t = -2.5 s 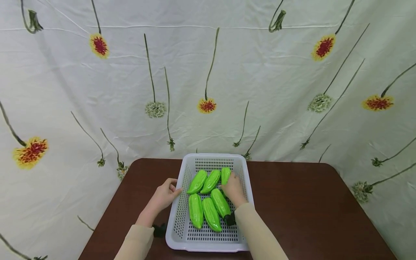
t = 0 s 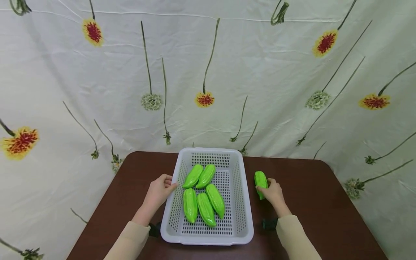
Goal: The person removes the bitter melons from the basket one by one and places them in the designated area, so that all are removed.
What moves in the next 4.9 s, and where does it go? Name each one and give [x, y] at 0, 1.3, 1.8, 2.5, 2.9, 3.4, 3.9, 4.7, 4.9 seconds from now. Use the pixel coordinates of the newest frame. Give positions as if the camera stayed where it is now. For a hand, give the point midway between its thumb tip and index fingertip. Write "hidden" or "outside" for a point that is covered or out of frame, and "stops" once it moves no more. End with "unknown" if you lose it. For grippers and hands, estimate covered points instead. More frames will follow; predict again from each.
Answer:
green bitter melon: [216, 200] [216, 200] [216, 201] [225, 176] [261, 165] [274, 183] [273, 188] stops
right hand: [256, 182] [205, 184] [205, 194] [217, 169] [253, 159] [267, 177] [266, 182] [247, 162] [227, 161]

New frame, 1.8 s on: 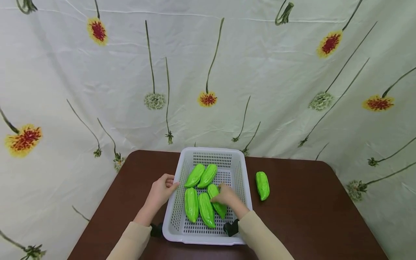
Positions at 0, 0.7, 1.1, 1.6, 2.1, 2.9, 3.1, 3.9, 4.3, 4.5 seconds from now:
green bitter melon: [218, 201] [227, 176] [263, 165] [276, 184] [275, 188] stops
right hand: [207, 193] [219, 169] [255, 159] [269, 178] [268, 183] [249, 162] [229, 161] [194, 183] [194, 195] [195, 199]

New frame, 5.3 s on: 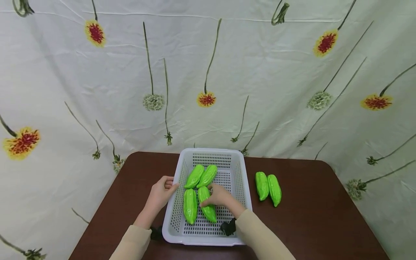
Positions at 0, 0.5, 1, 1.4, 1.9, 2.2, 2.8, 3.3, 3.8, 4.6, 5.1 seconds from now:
green bitter melon: [207, 204] [215, 179] [240, 165] [265, 165] [286, 178] [287, 186] [285, 190] stops
right hand: [197, 196] [205, 172] [230, 159] [257, 158] [278, 172] [280, 179] [278, 184] [276, 185] [276, 176] [227, 159] [196, 171]

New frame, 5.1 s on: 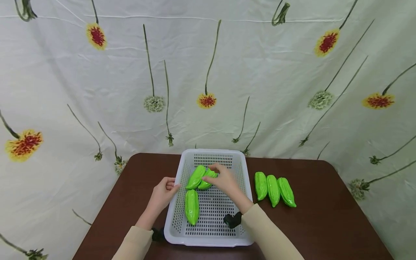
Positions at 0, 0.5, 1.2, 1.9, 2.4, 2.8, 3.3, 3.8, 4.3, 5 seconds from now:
green bitter melon: [192, 207] [192, 207] [191, 207] [192, 208] [191, 209] [196, 201] [212, 179] [239, 170] [260, 179] [266, 206]
right hand: [198, 172] [186, 183] [186, 198] [184, 205] [185, 205] [189, 196] [205, 174] [232, 163] [254, 173] [258, 199]

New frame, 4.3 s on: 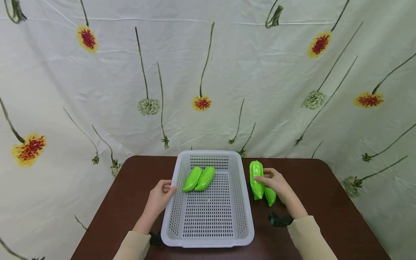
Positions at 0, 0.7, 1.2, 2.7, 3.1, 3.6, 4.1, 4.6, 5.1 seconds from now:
green bitter melon: [257, 180] [263, 206] [264, 215] [266, 217] stops
right hand: [250, 173] [255, 199] [255, 208] [261, 201] [251, 177] [230, 164] [212, 163] [203, 169] [200, 174]

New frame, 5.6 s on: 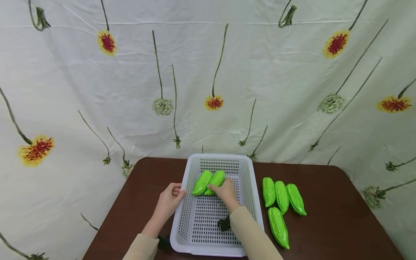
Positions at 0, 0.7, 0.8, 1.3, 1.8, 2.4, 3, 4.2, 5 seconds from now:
green bitter melon: [216, 183] [216, 181] [216, 181] [215, 181] [215, 179] [221, 171] [237, 169] [285, 196] [295, 222]
right hand: [209, 183] [209, 186] [209, 186] [208, 186] [209, 182] [216, 174] [231, 172] [279, 199] [288, 224]

